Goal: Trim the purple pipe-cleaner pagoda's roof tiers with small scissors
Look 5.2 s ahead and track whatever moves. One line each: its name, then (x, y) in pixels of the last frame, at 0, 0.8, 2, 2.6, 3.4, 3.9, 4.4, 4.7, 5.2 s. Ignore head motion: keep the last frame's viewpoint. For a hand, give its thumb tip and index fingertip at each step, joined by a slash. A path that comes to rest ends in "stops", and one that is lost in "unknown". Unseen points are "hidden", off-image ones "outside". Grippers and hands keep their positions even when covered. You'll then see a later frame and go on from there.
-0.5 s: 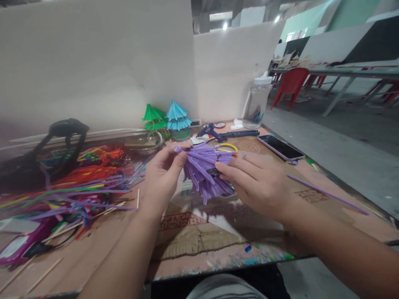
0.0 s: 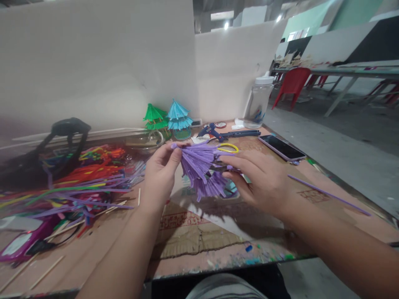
purple pipe-cleaner pagoda: (204, 169) (205, 156) (207, 155) (206, 156) (207, 156) (207, 158) (201, 147) (205, 148) (204, 148)
left hand: (182, 148)/(185, 144) (180, 149)/(178, 147) (180, 150)/(179, 149) (180, 150)/(179, 148) (180, 151)/(180, 147) (181, 151)/(180, 147) (175, 155)/(177, 151) (180, 156)/(182, 155) (178, 156)/(180, 153)

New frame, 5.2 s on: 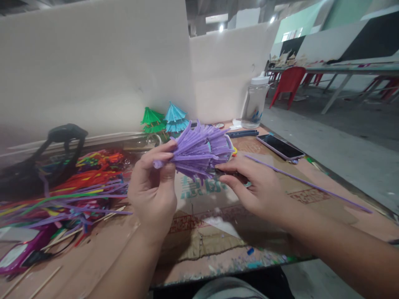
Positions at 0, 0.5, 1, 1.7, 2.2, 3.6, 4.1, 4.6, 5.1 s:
purple pipe-cleaner pagoda: (201, 151) (201, 151) (201, 154) (193, 163) (187, 168) (181, 166) stops
small dark scissors: (224, 172) (224, 171) (222, 173) (221, 160) (195, 115) (196, 149) (196, 150) (197, 150) (198, 140)
left hand: (174, 160)/(176, 158) (174, 159)/(175, 157) (173, 159)/(175, 155) (173, 142)/(174, 140) (189, 141)/(193, 142) (183, 137)/(182, 139) (183, 137)/(181, 140) (183, 137)/(181, 141) (177, 136)/(178, 137)
right hand: (222, 176)/(217, 172) (222, 177)/(217, 171) (220, 178)/(216, 172) (220, 165)/(214, 156) (196, 124)/(190, 112) (204, 147)/(196, 146) (206, 148)/(195, 145) (205, 148)/(196, 145) (203, 141)/(198, 136)

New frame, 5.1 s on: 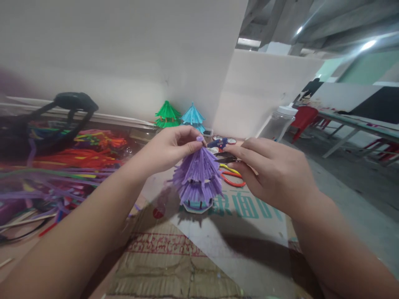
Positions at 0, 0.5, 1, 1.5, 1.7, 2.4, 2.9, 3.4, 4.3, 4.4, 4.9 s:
small dark scissors: (226, 157) (219, 162) (218, 164) (218, 161) (217, 162) (217, 163) (217, 164) (217, 163) (217, 162) (219, 162) (225, 157)
left hand: (203, 145)/(202, 145) (203, 144)/(201, 145) (204, 145)/(202, 146) (207, 149)/(205, 150) (209, 150)/(207, 151) (209, 150)/(208, 151) (208, 150)/(207, 151) (209, 150)/(206, 151) (208, 149)/(207, 151) (208, 149)/(207, 151) (209, 165)/(209, 156)
right hand: (233, 160)/(227, 152) (224, 167)/(220, 158) (226, 167)/(219, 159) (224, 165)/(218, 155) (223, 167)/(218, 158) (224, 167)/(218, 157) (223, 167)/(219, 159) (224, 168)/(220, 162) (226, 166)/(220, 159) (226, 166)/(221, 156) (229, 161)/(222, 151)

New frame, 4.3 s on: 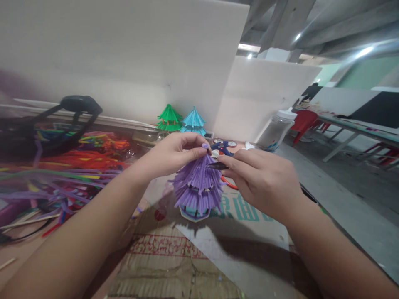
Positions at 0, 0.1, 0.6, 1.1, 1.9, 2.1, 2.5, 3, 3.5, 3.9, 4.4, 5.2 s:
purple pipe-cleaner pagoda: (199, 185) (199, 185) (201, 187) (202, 187) (202, 186) (201, 187) (201, 188) (201, 188) (201, 188) (206, 184) (209, 184) (210, 185)
small dark scissors: (219, 165) (220, 164) (226, 161) (256, 145) (229, 157) (223, 161) (222, 163) (222, 164) (222, 164) (238, 151) (250, 147) (245, 151)
left hand: (210, 152)/(209, 154) (210, 152)/(209, 154) (210, 168)/(210, 159) (211, 161)/(212, 158) (213, 159)/(216, 162) (211, 158)/(216, 160) (212, 158)/(211, 159) (213, 158)/(211, 159) (213, 158)/(210, 159) (210, 154)/(213, 154) (216, 180)/(221, 154) (218, 172)/(221, 157)
right hand: (227, 169)/(221, 162) (228, 169)/(222, 159) (230, 164)/(224, 154) (255, 153)/(250, 137) (235, 161)/(229, 151) (230, 165)/(222, 155) (229, 166)/(221, 155) (233, 166)/(222, 161) (230, 167)/(222, 158) (241, 156)/(235, 144) (255, 153)/(247, 139) (250, 157)/(243, 144)

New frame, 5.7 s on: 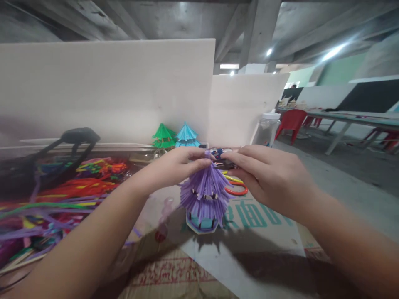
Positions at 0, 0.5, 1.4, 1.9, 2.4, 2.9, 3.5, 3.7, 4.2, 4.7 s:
purple pipe-cleaner pagoda: (205, 194) (213, 185) (224, 187) stops
small dark scissors: (224, 164) (233, 171) (231, 173) stops
left hand: (212, 164)/(215, 167) (211, 156)/(204, 158) (207, 164)/(199, 166) (208, 165)/(200, 168) (208, 165)/(201, 169) stops
right hand: (234, 168)/(225, 157) (242, 178)/(234, 168) (239, 175)/(232, 168) (239, 176)/(232, 170) stops

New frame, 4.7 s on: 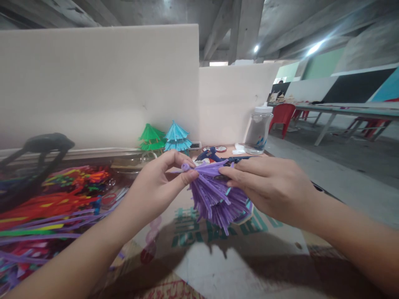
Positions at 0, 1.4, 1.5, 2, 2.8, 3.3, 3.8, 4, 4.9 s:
purple pipe-cleaner pagoda: (218, 195) (218, 195) (217, 195) (212, 190) (217, 195) (221, 200) (223, 202) (222, 199) (222, 198)
small dark scissors: (223, 178) (227, 174) (225, 176) (228, 173) (230, 168) (228, 173) (228, 174) (231, 171) (230, 170)
left hand: (198, 169)/(191, 173) (197, 169)/(190, 173) (196, 169)/(190, 172) (191, 166)/(184, 166) (192, 166)/(189, 166) (196, 169)/(194, 167) (199, 169)/(196, 168) (198, 160)/(200, 164) (199, 163)/(193, 162)
right hand: (232, 180)/(221, 173) (234, 178)/(224, 168) (235, 179)/(225, 170) (236, 175)/(227, 168) (237, 173)/(229, 163) (233, 177)/(225, 167) (233, 180)/(223, 169) (231, 177)/(223, 167) (228, 175)/(220, 168)

